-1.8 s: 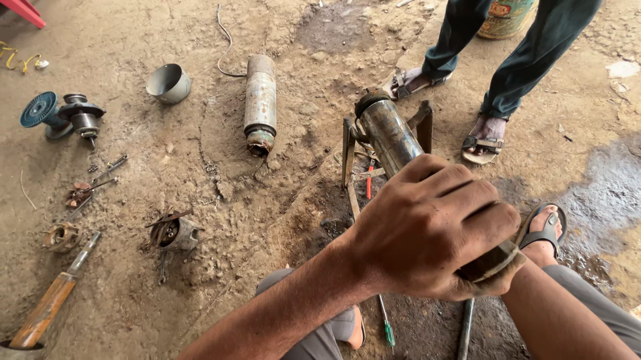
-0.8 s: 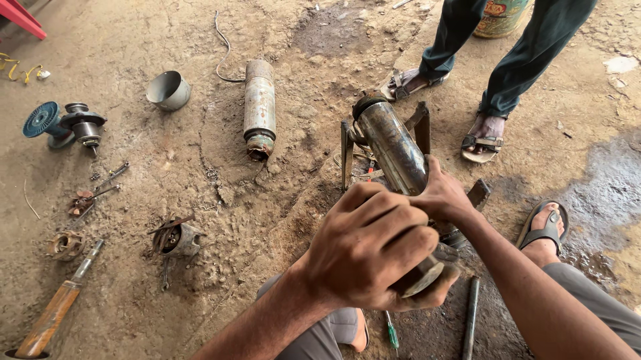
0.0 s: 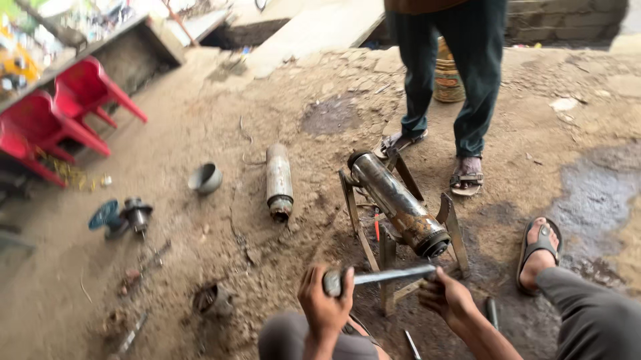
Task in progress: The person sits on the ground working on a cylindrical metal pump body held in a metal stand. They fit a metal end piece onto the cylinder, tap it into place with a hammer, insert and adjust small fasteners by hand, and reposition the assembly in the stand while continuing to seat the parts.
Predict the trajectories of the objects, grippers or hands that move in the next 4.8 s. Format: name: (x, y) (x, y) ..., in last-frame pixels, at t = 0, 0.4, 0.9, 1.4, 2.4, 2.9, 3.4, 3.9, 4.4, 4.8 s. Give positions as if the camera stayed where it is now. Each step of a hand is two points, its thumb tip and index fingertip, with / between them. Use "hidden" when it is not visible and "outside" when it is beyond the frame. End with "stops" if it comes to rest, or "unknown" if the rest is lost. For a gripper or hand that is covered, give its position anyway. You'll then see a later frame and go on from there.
rusty shiny steel pump cylinder: (398, 204) (398, 204) (398, 204) (398, 204) (394, 210) (393, 217) (394, 215) (383, 221) (390, 213) (372, 219)
sledge hammer with steel handle: (351, 280) (390, 333) outside outside outside stops
small L-shaped hex key: hidden hidden (478, 294) (479, 291) (477, 290) (480, 296) (457, 255) hidden hidden hidden
left hand: (353, 270)/(335, 273) (376, 306)/(360, 312) (417, 346)/(405, 358) outside (363, 209)/(356, 213) (376, 212)/(381, 218) (386, 207)/(381, 215) (366, 220)/(375, 223) (380, 198)/(371, 205) (346, 213)/(357, 222)
right hand: (439, 268)/(426, 280) (464, 303)/(457, 310) (481, 359)/outside (473, 303)/(485, 301) (471, 294)/(477, 294) (485, 294)/(480, 299) (460, 262)/(452, 261) (445, 252)/(447, 251) (421, 255)/(414, 260) (434, 247)/(437, 258)

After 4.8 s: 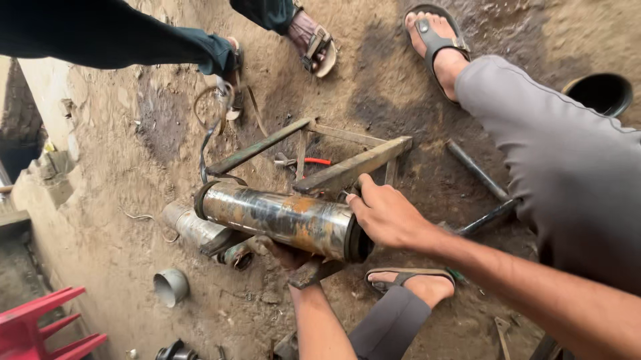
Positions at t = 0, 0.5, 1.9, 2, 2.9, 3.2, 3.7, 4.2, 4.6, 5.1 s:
rusty shiny steel pump cylinder: (282, 220) (282, 218) (290, 192) (287, 195) (282, 211) (282, 213) (285, 225) (285, 225) (285, 225) (284, 219)
small L-shaped hex key: hidden hidden (419, 211) (416, 212) (379, 252) (378, 252) (374, 267) (384, 298) (384, 283) (376, 271)
left hand: (260, 238)/(282, 214) (263, 210)/(270, 207) (284, 210)/(299, 184) (285, 219)/(296, 192) (278, 215)/(251, 229) (279, 216)/(248, 233) (335, 275)/(327, 264) (351, 284)/(348, 277) (293, 258)/(289, 256) (304, 207)/(274, 199)
right hand: (354, 197)/(368, 194) (356, 198)/(365, 196) (419, 191)/(422, 191) (417, 198)/(421, 199) (381, 254)/(381, 256) (381, 258)/(377, 265) (378, 268)/(373, 274) (378, 280)/(378, 285) (380, 263)/(375, 267) (375, 258)/(371, 266)

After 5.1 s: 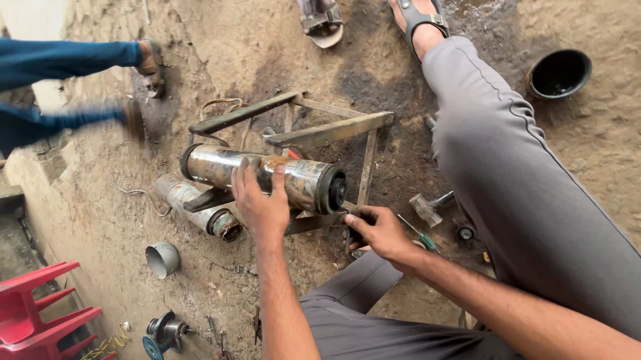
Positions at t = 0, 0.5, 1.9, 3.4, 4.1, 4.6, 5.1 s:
right hand: (347, 217)/(344, 226) (344, 220)/(340, 227) (340, 217)/(337, 225) (345, 218)/(346, 222) outside (472, 61)/(429, 45) (370, 163)/(371, 155)

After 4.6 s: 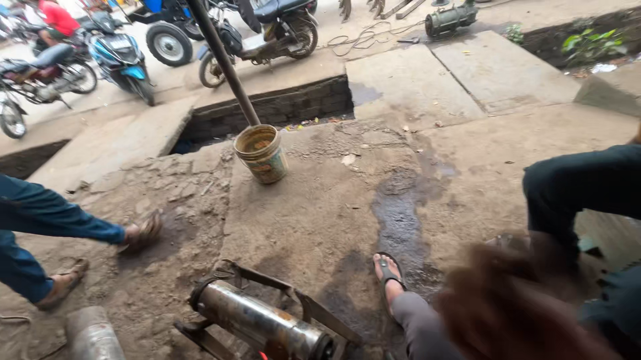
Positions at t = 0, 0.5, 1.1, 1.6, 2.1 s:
right hand: (445, 273)/(428, 264) (356, 353)/(354, 350) outside outside outside

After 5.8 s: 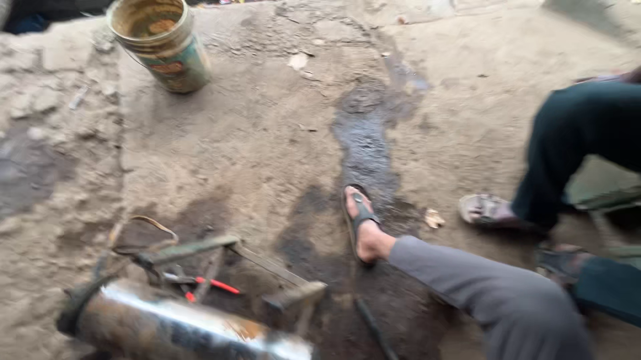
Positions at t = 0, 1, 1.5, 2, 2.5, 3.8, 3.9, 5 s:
right hand: (337, 234)/(350, 237) outside outside outside outside outside outside outside

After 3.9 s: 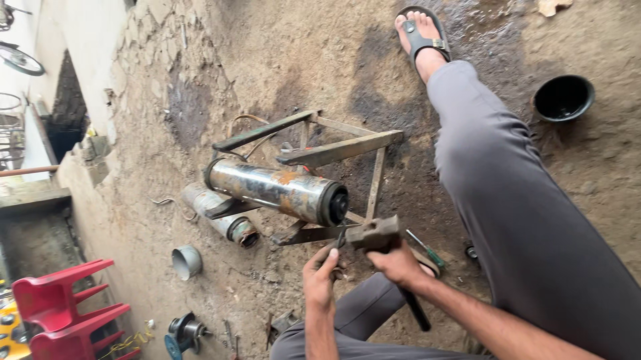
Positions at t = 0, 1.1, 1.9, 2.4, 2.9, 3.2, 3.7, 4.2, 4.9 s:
sledge hammer with steel handle: (375, 236) (370, 227) (376, 230) (384, 236) (386, 220) (384, 228) (383, 228) (383, 231) (385, 226)
left hand: (335, 252)/(339, 245) (336, 248)/(340, 242) (338, 246)/(337, 242) (340, 244)/(339, 239) stops
right hand: (366, 250)/(362, 241) (363, 238)/(362, 228) (368, 248)/(380, 232) (398, 236)/(386, 220) (392, 232)/(377, 214) (378, 240)/(372, 227) (370, 238)/(370, 227) (368, 243)/(368, 235) (362, 248)/(362, 237)

